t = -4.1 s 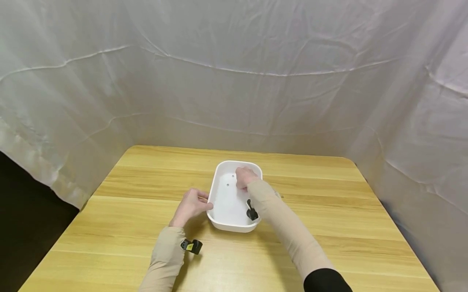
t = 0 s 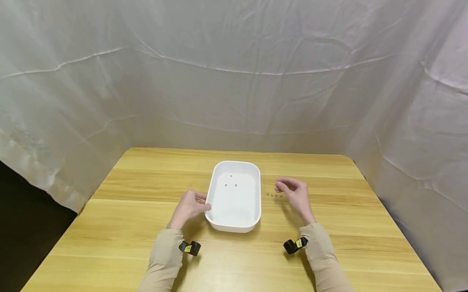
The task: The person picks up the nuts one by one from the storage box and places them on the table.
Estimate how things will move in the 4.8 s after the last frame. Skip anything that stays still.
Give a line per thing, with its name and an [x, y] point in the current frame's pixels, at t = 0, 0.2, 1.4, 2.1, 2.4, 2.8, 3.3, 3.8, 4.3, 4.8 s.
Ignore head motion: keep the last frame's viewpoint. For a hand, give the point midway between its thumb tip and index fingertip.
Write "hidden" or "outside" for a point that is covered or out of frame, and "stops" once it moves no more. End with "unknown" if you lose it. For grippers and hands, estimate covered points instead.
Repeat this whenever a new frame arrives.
right hand: [277, 182] [281, 182] [286, 191] [285, 194] [285, 195] [285, 195] [285, 196] [285, 196] [287, 193] [293, 186]

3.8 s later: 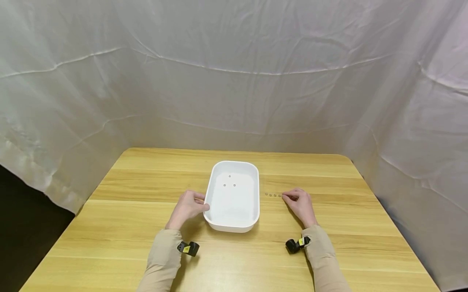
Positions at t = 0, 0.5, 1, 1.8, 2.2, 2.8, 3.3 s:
right hand: [283, 196] [285, 192] [291, 186] [295, 180] [289, 177] [275, 176] [261, 177]

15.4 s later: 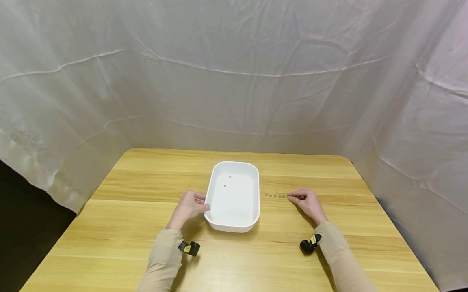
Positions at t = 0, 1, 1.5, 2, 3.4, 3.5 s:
right hand: [290, 197] [290, 197] [291, 195] [294, 188] [268, 181] unknown

